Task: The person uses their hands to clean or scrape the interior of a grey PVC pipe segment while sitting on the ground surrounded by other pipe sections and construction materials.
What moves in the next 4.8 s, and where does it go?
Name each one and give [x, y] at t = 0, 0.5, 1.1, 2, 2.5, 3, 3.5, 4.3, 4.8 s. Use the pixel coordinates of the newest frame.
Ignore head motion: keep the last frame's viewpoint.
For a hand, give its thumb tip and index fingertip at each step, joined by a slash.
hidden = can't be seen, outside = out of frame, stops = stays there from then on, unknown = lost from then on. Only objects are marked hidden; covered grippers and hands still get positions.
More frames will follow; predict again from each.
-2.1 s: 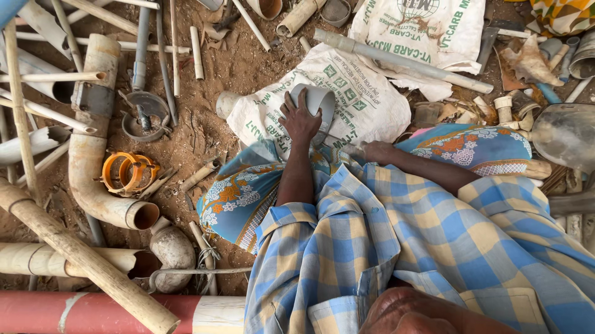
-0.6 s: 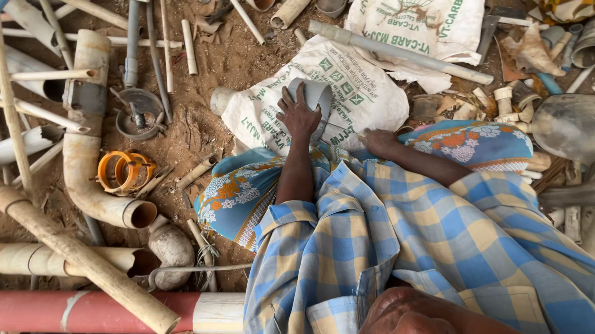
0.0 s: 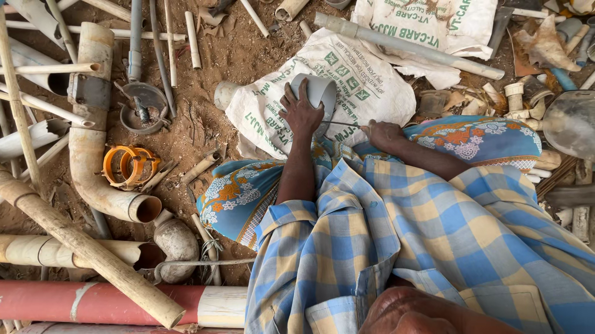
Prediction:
short grey PVC pipe segment: [313, 100] [313, 97] [313, 98] [313, 97] [313, 98] [315, 99] [319, 115] [319, 119] [318, 122]
knife with pale wrapped handle: [355, 126] [355, 140] [346, 142] [344, 142] [344, 144] [348, 129] [351, 131] [349, 146] [347, 147]
left hand: [323, 106]/[304, 79] [321, 104]/[303, 78] [322, 106]/[303, 79] [322, 107]/[304, 79] [322, 110]/[305, 81] [323, 112]/[306, 82] [324, 106]/[302, 96] [324, 120]/[303, 103] [324, 121]/[304, 104]
right hand: [362, 129]/[373, 130] [362, 139]/[370, 135] [357, 153]/[355, 144] [354, 147]/[357, 137] [352, 142]/[362, 141] [352, 139]/[366, 137] [357, 144]/[368, 142] [355, 161]/[363, 156] [353, 157]/[364, 159]

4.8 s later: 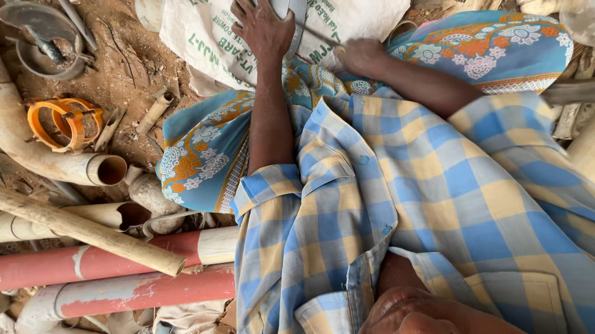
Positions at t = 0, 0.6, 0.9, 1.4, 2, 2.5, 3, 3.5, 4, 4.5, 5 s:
short grey PVC pipe segment: [284, 15] [283, 20] [287, 21] [288, 20] [268, 11] outside outside outside outside outside outside
knife with pale wrapped handle: [329, 42] [327, 63] [318, 31] [329, 49] [316, 42] outside [287, 17] outside outside [285, 1] outside
left hand: [291, 13]/outside [283, 20]/outside [278, 25]/outside [279, 29]/outside [272, 29]/outside [246, 5]/outside outside [194, 39]/[189, 30] [193, 38]/[201, 19] [207, 29]/[204, 0] [215, 13]/[195, 0]
right hand: [338, 54]/[352, 53] [346, 71]/[352, 69] [332, 46]/[348, 49] [330, 55]/[338, 50] [319, 42]/[334, 47] [323, 15]/[330, 36] [301, 21]/[311, 28] outside outside [312, 22]/[306, 29] outside

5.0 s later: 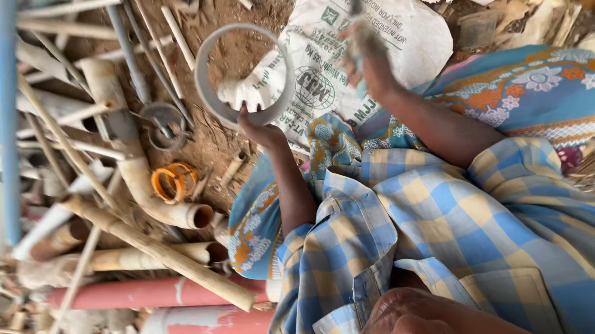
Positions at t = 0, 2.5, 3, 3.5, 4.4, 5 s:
short grey PVC pipe segment: [244, 76] hidden hidden hidden [298, 75] [298, 76]
knife with pale wrapped handle: [356, 14] [358, 78] [349, 85] [339, 92] [345, 89] [341, 93]
right hand: [362, 32]/[341, 41] [367, 83]/[373, 78] [356, 91]/[362, 82] [346, 99]/[354, 98] [357, 95]/[369, 91] [351, 98]/[364, 103]

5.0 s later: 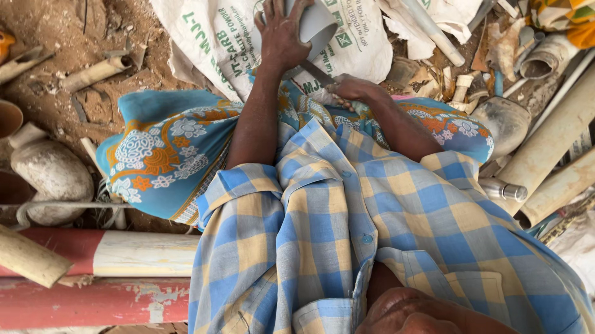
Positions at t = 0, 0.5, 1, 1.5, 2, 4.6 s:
short grey PVC pipe segment: [303, 30] [304, 23] [302, 20] [298, 19] [297, 17] hidden
knife with pale wrapped handle: [321, 76] [311, 76] [319, 68] [326, 58] [341, 65] [329, 66]
left hand: [305, 44]/[307, 1] [307, 40]/outside [309, 40]/outside [311, 38]/outside [302, 28]/outside unknown
right hand: [327, 86]/[335, 97] [323, 86]/[328, 93] [327, 78]/[332, 79] [335, 82]/[335, 69] [348, 76]/[350, 68] [349, 82]/[345, 71]

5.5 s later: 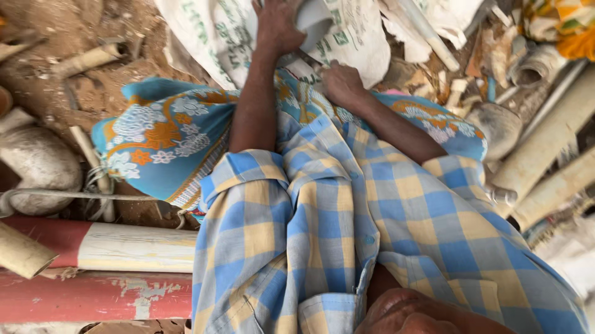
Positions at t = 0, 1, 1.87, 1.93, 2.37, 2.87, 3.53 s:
knife with pale wrapped handle: [313, 63] [314, 68] [311, 62] [311, 63] [333, 55] [314, 75] [321, 78]
right hand: [320, 87]/[324, 73] [322, 91]/[322, 70] [322, 80]/[320, 71] [320, 80]/[319, 70] [340, 72]/[343, 71] [327, 94]/[328, 96] [339, 93]/[340, 95]

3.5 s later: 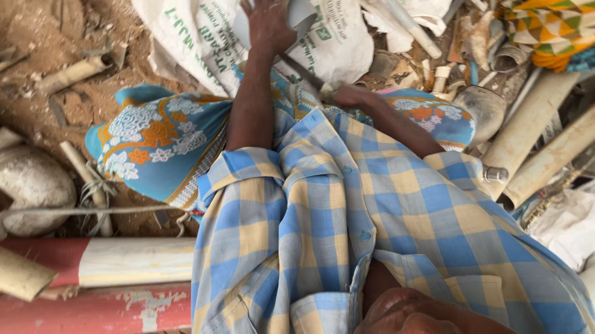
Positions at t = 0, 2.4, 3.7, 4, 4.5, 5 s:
knife with pale wrapped handle: [308, 77] [298, 81] [295, 75] [297, 65] [323, 50] [320, 61]
left hand: [295, 26]/[289, 1] [286, 33]/[285, 6] stops
right hand: [326, 91]/[328, 93] [318, 91]/[317, 80] [310, 86]/[310, 80] [307, 82]/[310, 73] [330, 78]/[329, 63] [330, 87]/[334, 81]

